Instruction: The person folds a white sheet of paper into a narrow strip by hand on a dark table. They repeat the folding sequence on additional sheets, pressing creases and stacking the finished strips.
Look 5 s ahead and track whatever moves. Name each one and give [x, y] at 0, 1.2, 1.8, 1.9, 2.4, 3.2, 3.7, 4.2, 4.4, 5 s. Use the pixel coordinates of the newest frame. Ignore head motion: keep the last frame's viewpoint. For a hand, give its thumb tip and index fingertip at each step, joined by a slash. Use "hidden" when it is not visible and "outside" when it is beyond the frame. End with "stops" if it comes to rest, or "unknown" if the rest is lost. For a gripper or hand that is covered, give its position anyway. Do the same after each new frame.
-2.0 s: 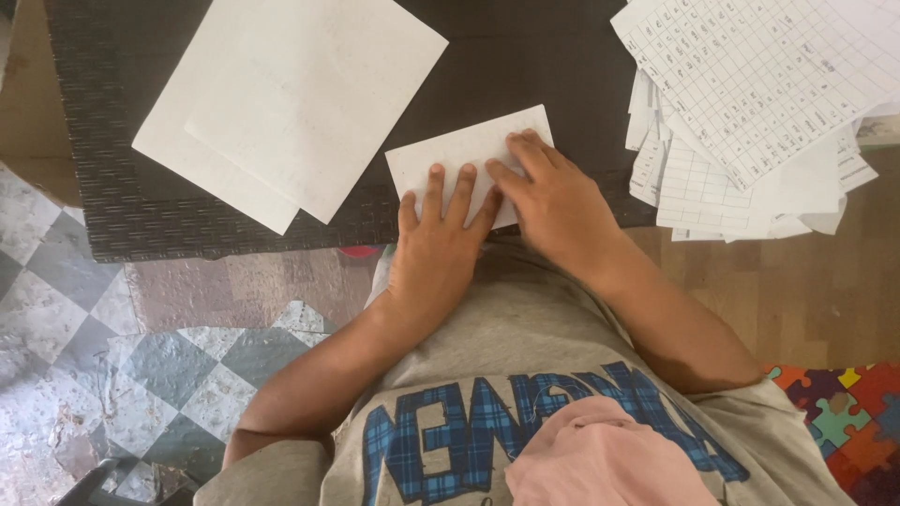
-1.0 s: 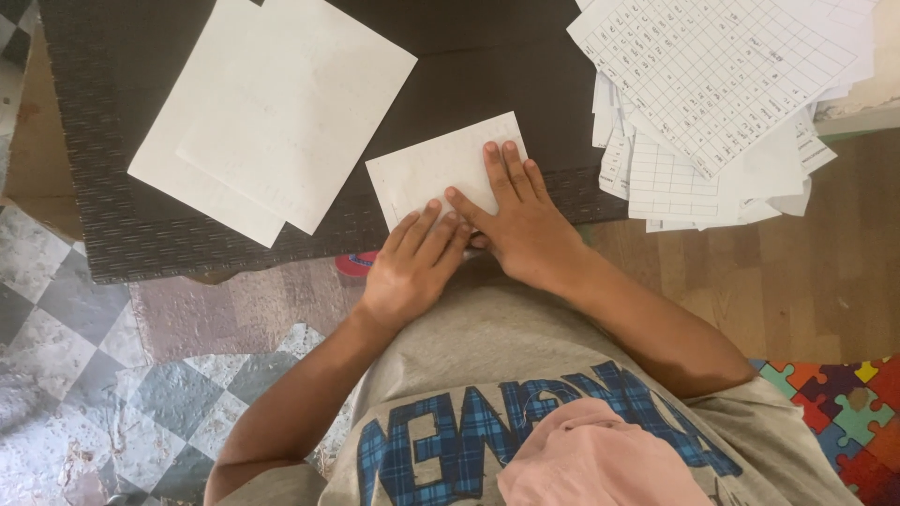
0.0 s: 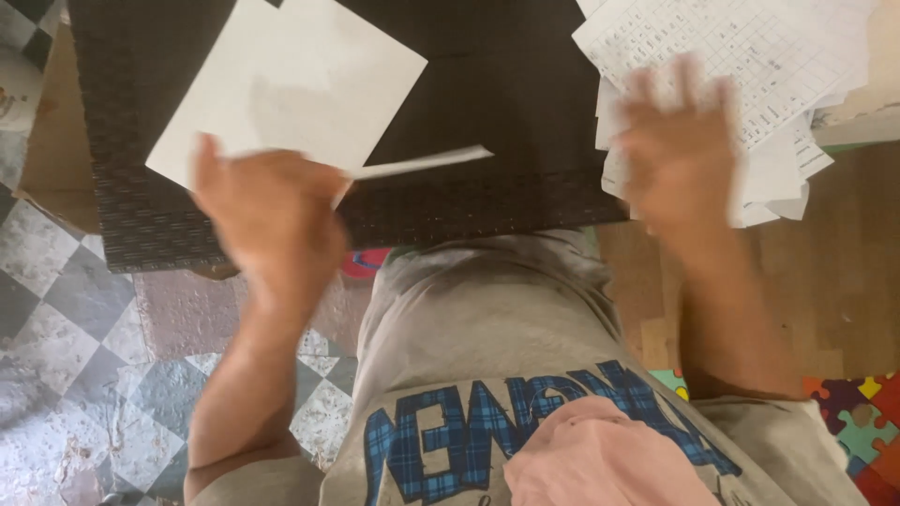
folded white paper sheet: [411, 164] [507, 153] [479, 152] [480, 150] [480, 155] [473, 175] [471, 177] [480, 171] [481, 175] [468, 171]
left hand: [269, 162]/[313, 185] [323, 180]/[335, 155] [476, 260]/[444, 167] [475, 262]/[437, 161] [504, 239]/[488, 200] [487, 236]/[486, 228] [484, 234]/[480, 223] [507, 234]/[497, 199] [499, 214]/[489, 171] [478, 216]/[467, 194]
right hand: [611, 146]/[600, 118] [579, 205]/[543, 178] [518, 216]/[501, 193] [522, 217]/[508, 197] [528, 219]/[516, 193] [533, 183]/[553, 158] [524, 192]/[524, 170] [545, 175]/[549, 164] [555, 182]/[533, 166] [537, 192]/[524, 187]

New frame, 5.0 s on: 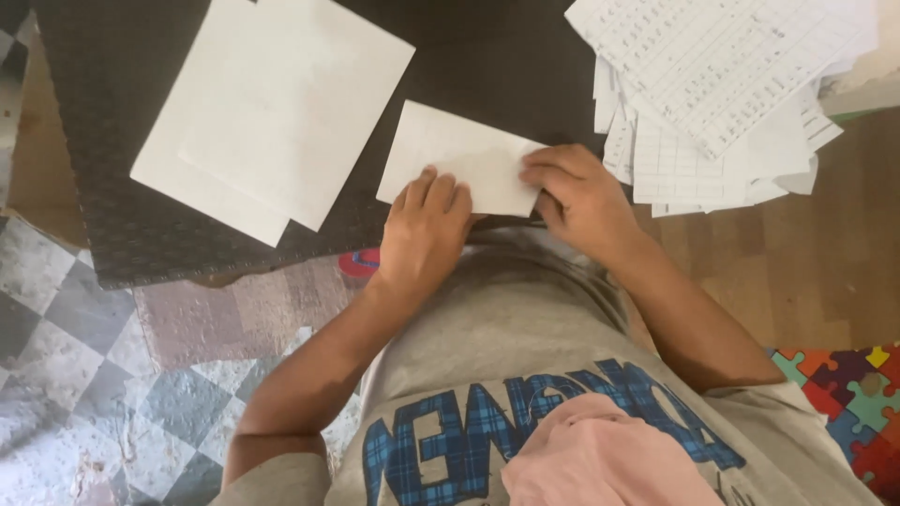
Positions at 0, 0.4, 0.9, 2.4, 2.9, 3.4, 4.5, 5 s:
left hand: [475, 210]/[462, 187] [462, 175]/[442, 206] [453, 168]/[441, 188] [481, 173]/[499, 147] [473, 174]/[495, 146] [474, 169]/[493, 145] [462, 224]/[464, 188] [427, 235]/[433, 206]
right hand: [535, 181]/[521, 176] [525, 146]/[529, 147] [522, 138]/[528, 143] [523, 144]/[530, 146] [523, 147]/[536, 127] [559, 150]/[569, 123] [477, 253]/[468, 178] [478, 229]/[480, 179]

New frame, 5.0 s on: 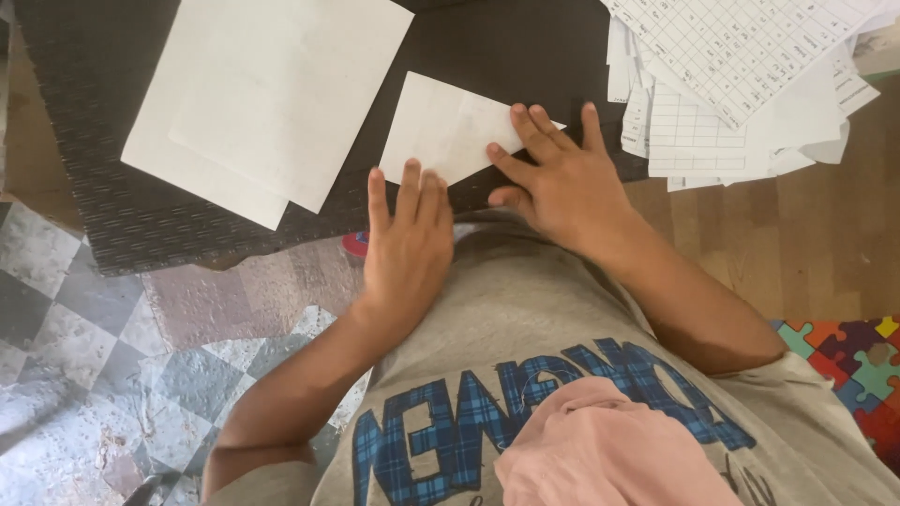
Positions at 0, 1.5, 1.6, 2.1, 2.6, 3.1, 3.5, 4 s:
folded white paper sheet: [456, 129] [440, 132] [441, 141] [440, 147] [440, 157] stops
left hand: [433, 210]/[439, 180] [485, 197]/[472, 147] [489, 198]/[473, 149] [486, 207]/[467, 166] [469, 208]/[457, 178] [477, 211]/[484, 147] [485, 213]/[472, 152] [486, 214]/[473, 152]
right hand: [486, 203]/[487, 151] [506, 125]/[501, 120] [519, 129]/[513, 130] [515, 155]/[525, 166] [511, 169]/[521, 175] [507, 170]/[522, 170] [510, 175]/[524, 176] [537, 190]/[526, 173]

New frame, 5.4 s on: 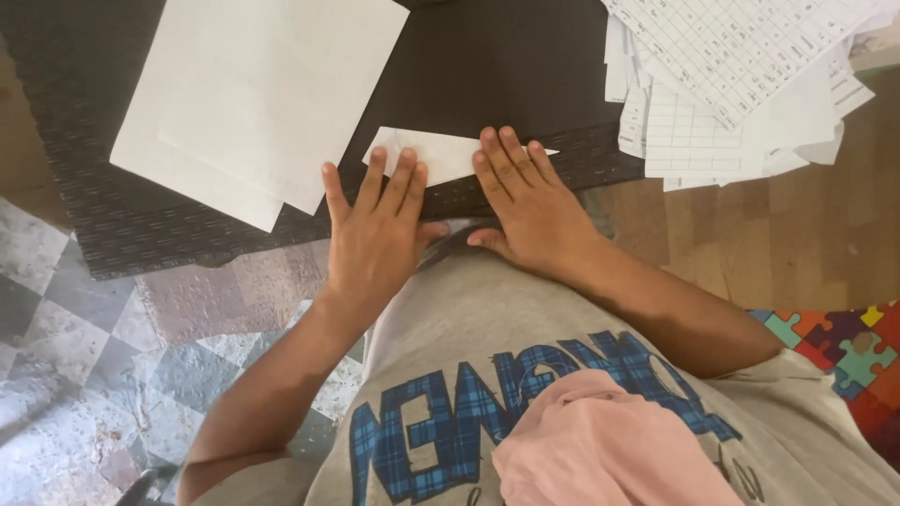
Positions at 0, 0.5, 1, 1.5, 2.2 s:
folded white paper sheet: [447, 156] [477, 161] [507, 205] [448, 93] [98, 24]
left hand: [454, 223]/[426, 162] [459, 143]/[458, 154] [439, 178]/[453, 194] [487, 206]/[455, 133] [224, 78]/[263, 139]
right hand: [467, 244]/[476, 153] [497, 160]/[496, 136] [571, 176]/[571, 166] [557, 131]/[553, 129] [465, 171]/[447, 114]

